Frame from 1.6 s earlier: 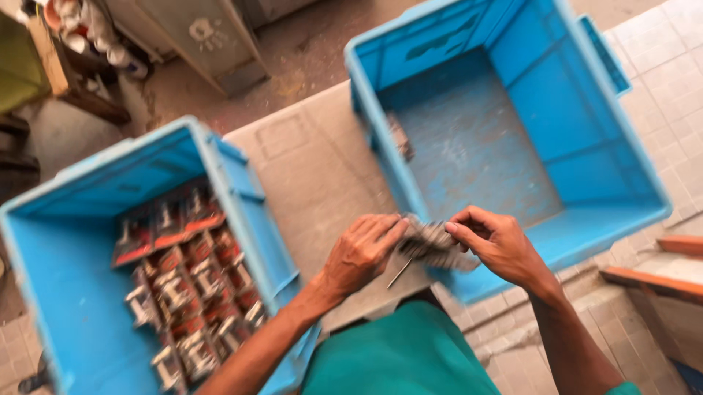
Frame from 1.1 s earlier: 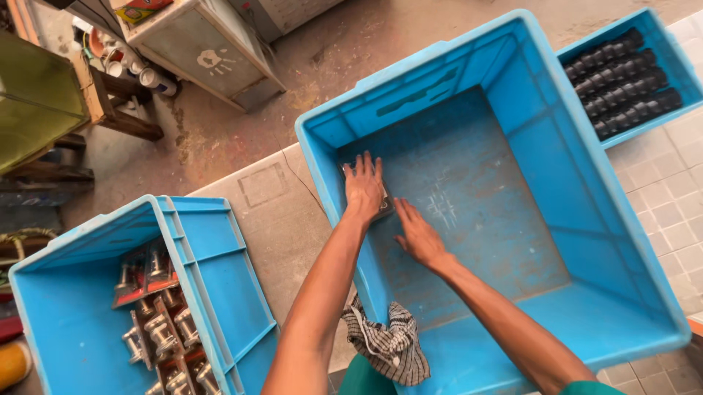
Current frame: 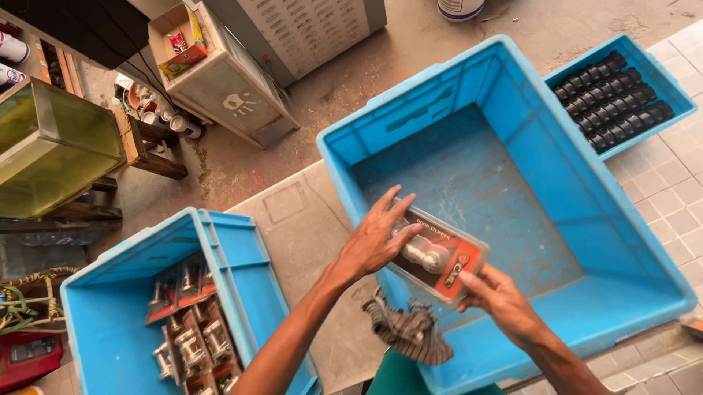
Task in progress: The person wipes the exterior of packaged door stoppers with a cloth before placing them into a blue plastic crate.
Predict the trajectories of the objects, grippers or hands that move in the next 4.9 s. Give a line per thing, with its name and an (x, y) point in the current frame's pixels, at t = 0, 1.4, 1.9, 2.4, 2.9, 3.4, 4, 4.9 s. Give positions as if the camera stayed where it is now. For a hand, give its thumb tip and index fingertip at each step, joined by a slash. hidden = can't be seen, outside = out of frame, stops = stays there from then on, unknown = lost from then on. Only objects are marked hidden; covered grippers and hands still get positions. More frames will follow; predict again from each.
checkered cloth: (409, 330) (409, 330) (383, 315) outside outside outside outside outside
packaged door stopper: (432, 256) outside outside outside outside outside outside outside
left hand: (418, 227)/(414, 196) outside outside outside outside outside outside outside
right hand: (462, 278)/(449, 270) (285, 379)/(280, 369) (404, 313)/(395, 308) outside outside outside outside outside

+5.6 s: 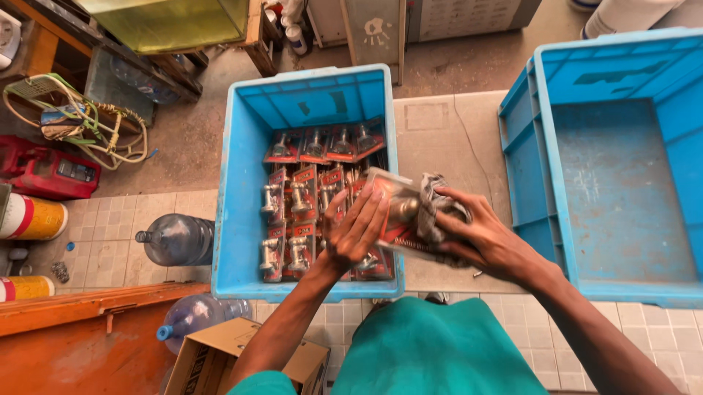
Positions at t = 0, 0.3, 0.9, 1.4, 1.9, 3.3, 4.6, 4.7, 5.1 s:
checkered cloth: (437, 217) (452, 221) (457, 218) (457, 204) (465, 225) (476, 221) (460, 206) (438, 202) (440, 184)
packaged door stopper: (406, 213) (416, 219) (412, 224) (417, 223) (411, 238) (418, 221) (407, 219) (407, 223) (393, 199)
left hand: (382, 211)/(392, 202) (385, 215)/(394, 204) (373, 215)/(383, 206) (379, 221)/(388, 208) (375, 228)/(382, 215) (383, 211)/(391, 198) (393, 225)/(395, 221) (396, 230)/(404, 222) (377, 210)/(388, 201)
right hand: (444, 246)/(427, 211) (450, 214)/(450, 205) (471, 219)/(441, 197) (459, 222)/(446, 202) (451, 249)/(446, 202) (468, 231)/(449, 216) (408, 246)/(414, 233) (424, 230)/(436, 222) (415, 215)/(434, 208)

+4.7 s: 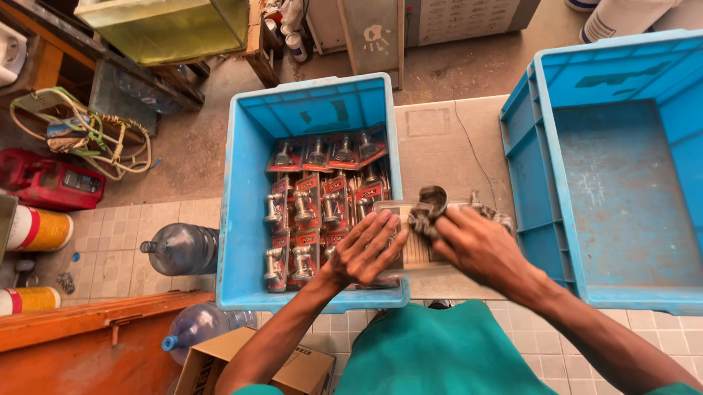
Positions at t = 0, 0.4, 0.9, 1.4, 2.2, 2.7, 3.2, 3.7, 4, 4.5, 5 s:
checkered cloth: (442, 213) (443, 194) (447, 217) (434, 222) (473, 191) (461, 214) (542, 201) (563, 229) (557, 242) stops
packaged door stopper: (411, 236) (396, 211) (409, 211) (401, 221) (410, 218) (404, 217) (442, 225) (463, 236) (459, 253) (381, 222) (357, 241)
left hand: (400, 243)/(408, 234) (380, 223)/(392, 213) (382, 227)/(388, 219) (382, 232)/(391, 223) (398, 227)/(407, 219) (386, 226)/(399, 220) (424, 233)/(434, 226) (453, 247)/(461, 234) (445, 254)/(453, 246) (352, 201)/(345, 183) (330, 247)/(333, 232)
right hand: (429, 241)/(440, 233) (419, 226)/(438, 218) (407, 247)/(393, 234) (454, 240)/(436, 232) (445, 209)/(432, 200) (464, 241)/(437, 227) (582, 227)/(568, 208) (548, 246)/(543, 230) (495, 264)/(478, 249) (399, 230)/(391, 222) (351, 253)/(353, 239)

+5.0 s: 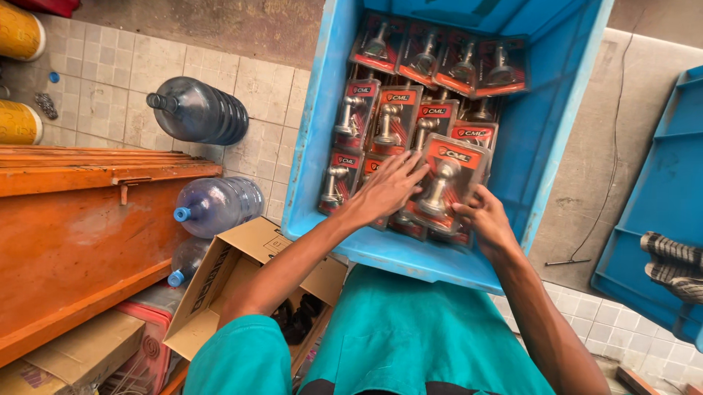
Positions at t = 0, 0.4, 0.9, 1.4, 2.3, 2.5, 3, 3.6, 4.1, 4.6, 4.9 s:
checkered cloth: (674, 267) (674, 267) (674, 267) (673, 262) (689, 273) stops
packaged door stopper: (445, 184) (396, 174) (402, 166) (397, 170) stops
thin wire with a nail at its end: (615, 154) (615, 154) (615, 154) (615, 154) (615, 154) (615, 154) (602, 165) (676, 195) outside outside (635, 270)
left hand: (420, 187)/(427, 169) (392, 201)/(386, 171) (438, 201)/(441, 174) (613, 293)/(645, 281) (611, 243)/(620, 208) (622, 220)/(627, 179) (604, 187)/(581, 170) outside outside (700, 288)/outside (654, 297)/(671, 289)
right hand: (450, 206)/(456, 190) (404, 191)/(413, 174) (521, 239)/(520, 222) outside (614, 220)/(629, 206) (609, 194)/(624, 182) (605, 186)/(597, 181) (607, 235)/(601, 226) outside outside (619, 268)/(615, 276)

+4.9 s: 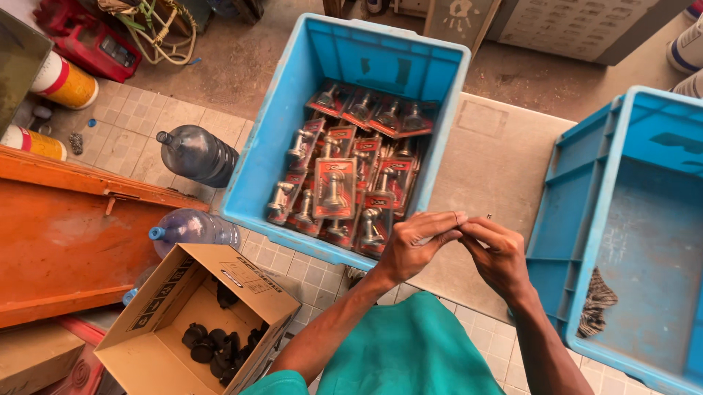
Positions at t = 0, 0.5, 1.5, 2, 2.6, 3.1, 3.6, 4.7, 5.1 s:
packaged door stopper: (334, 188) (334, 188) (352, 180) (446, 180) (470, 191) (449, 196) (445, 205) (459, 213) (460, 216)
thin wire with a nail at its end: (464, 225) (398, 215) (405, 192) (486, 205) (510, 215) (500, 194) (496, 192) hidden hidden
left hand: (461, 231)/(466, 220) (393, 217)/(395, 212) (357, 181)/(348, 143) (445, 194)/(462, 125) (469, 206)/(493, 139) (457, 197)/(481, 152) (455, 197)/(482, 157) (457, 228)/(486, 179) (460, 229)/(489, 183)
right hand: (457, 227)/(454, 233) (402, 219)/(396, 224) (402, 196)/(398, 187) (486, 197)/(480, 190) (505, 209)/(501, 194) (504, 206)/(498, 192) (500, 200)/(492, 190) (490, 215)/(474, 208) (498, 216)/(481, 222)

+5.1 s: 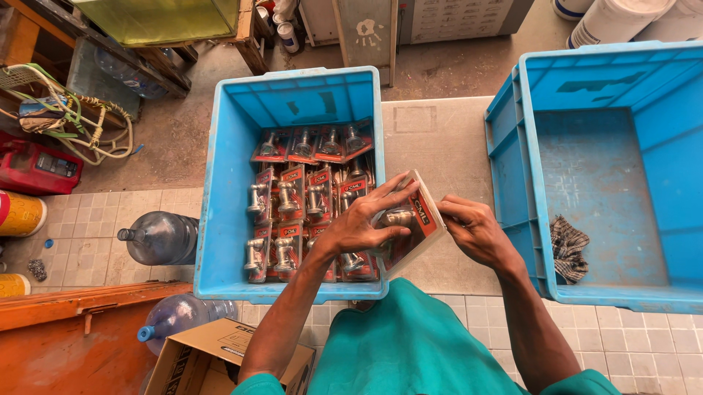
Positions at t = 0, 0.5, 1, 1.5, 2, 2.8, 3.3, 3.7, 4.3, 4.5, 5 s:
packaged door stopper: (406, 223) (412, 219) (410, 223) (403, 230) (401, 231) (403, 228) (403, 229) (406, 229) (412, 220) (418, 214) (425, 210)
left hand: (410, 235)/(419, 186) (417, 233)/(429, 188) (414, 235)/(421, 185) (411, 238)/(419, 184) (408, 238)/(416, 182) (409, 241)/(417, 185) (409, 241)/(418, 186) (412, 239)/(421, 186) (410, 236)/(420, 186) (417, 231)/(422, 182) (429, 226)/(435, 184)
right hand: (440, 211)/(427, 221) (442, 211)/(428, 221) (441, 215)/(432, 199) (433, 209)/(422, 207) (432, 211)/(418, 205) (427, 210)/(421, 209) (427, 209)/(419, 209) (428, 208)/(419, 206) (437, 206)/(427, 207) (440, 199)/(433, 196) (449, 207)/(443, 185)

